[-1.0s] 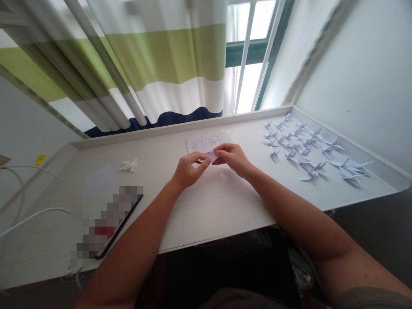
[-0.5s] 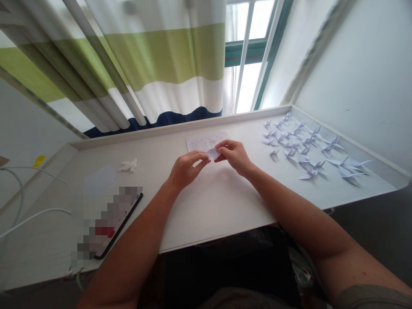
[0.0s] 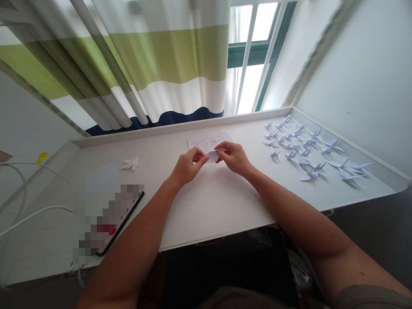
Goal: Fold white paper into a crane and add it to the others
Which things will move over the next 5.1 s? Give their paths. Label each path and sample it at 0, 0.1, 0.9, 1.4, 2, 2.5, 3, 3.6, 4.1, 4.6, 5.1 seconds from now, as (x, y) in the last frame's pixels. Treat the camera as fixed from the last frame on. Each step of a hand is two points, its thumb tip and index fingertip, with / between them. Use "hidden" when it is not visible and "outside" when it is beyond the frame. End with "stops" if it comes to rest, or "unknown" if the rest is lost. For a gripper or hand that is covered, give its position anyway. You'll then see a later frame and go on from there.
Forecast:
partly folded white paper: (212, 156) (212, 157) (211, 159) (213, 163) (212, 171) (207, 163) (205, 164) (203, 151) (206, 158) stops
left hand: (210, 158)/(205, 158) (211, 158)/(205, 153) (213, 157)/(211, 157) (215, 165)/(213, 161) (219, 162)/(218, 163) (209, 152)/(206, 157) (213, 154)/(210, 157) (202, 146)/(197, 148) (203, 154)/(199, 156) (205, 153)/(198, 156) (211, 154)/(203, 157)
right hand: (217, 153)/(215, 152) (216, 153)/(214, 152) (214, 148)/(213, 153) (212, 151)/(214, 158) (208, 156)/(215, 160) (206, 153)/(206, 161) (203, 162)/(206, 164) (207, 155)/(207, 154) (215, 160)/(209, 158) (214, 159)/(212, 150) (210, 155)/(214, 159)

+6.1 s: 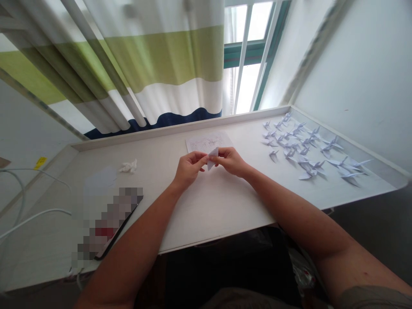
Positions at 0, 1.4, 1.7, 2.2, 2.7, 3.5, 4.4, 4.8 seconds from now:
partly folded white paper: (212, 159) (208, 159) (208, 159) (208, 162) (209, 165) (211, 167) stops
left hand: (212, 157)/(208, 158) (212, 154)/(209, 159) (214, 157)/(210, 158) (217, 165)/(210, 162) (217, 169)/(211, 167) (216, 171)/(211, 169) (218, 168)/(208, 162) (219, 172)/(210, 164)
right hand: (207, 157)/(209, 162) (208, 160)/(208, 158) (208, 157)/(211, 158) (208, 157)/(209, 161) (209, 158)/(211, 160) (210, 155)/(212, 161) (207, 159)/(208, 163) (212, 148)/(210, 158)

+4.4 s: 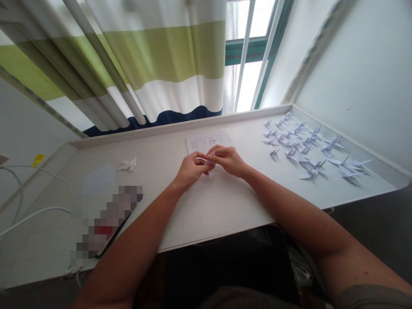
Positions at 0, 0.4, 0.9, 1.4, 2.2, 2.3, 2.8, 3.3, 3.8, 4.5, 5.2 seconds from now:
partly folded white paper: (211, 167) (213, 166) (212, 165) (212, 156) (214, 159) (212, 158) (205, 156) (206, 159) (207, 158) (202, 154) (202, 156)
left hand: (218, 166)/(208, 161) (219, 171)/(210, 163) (217, 170)/(209, 159) (219, 168)/(217, 170) (219, 170)/(216, 172) (217, 166)/(216, 166) (200, 151)/(202, 147) (211, 155)/(209, 157) (209, 158)/(205, 154) (204, 151)/(195, 154) (207, 156)/(197, 143)
right hand: (207, 157)/(208, 162) (213, 146)/(210, 156) (209, 153)/(212, 163) (206, 158)/(211, 167) (222, 136)/(210, 147) (224, 133)/(212, 147) (205, 160)/(204, 152) (205, 160)/(207, 155) (207, 154)/(209, 159) (205, 158)/(203, 154) (205, 152)/(209, 147)

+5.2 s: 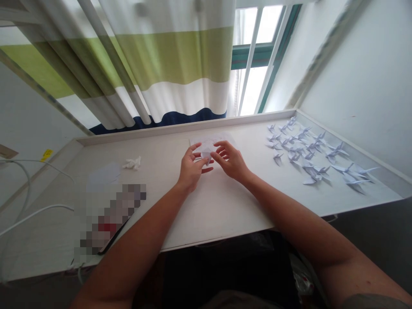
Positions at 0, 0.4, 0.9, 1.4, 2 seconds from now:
left hand: (211, 157)/(201, 145) (212, 157)/(205, 148) (211, 157)/(207, 152) (211, 157)/(209, 157) (212, 154)/(206, 151)

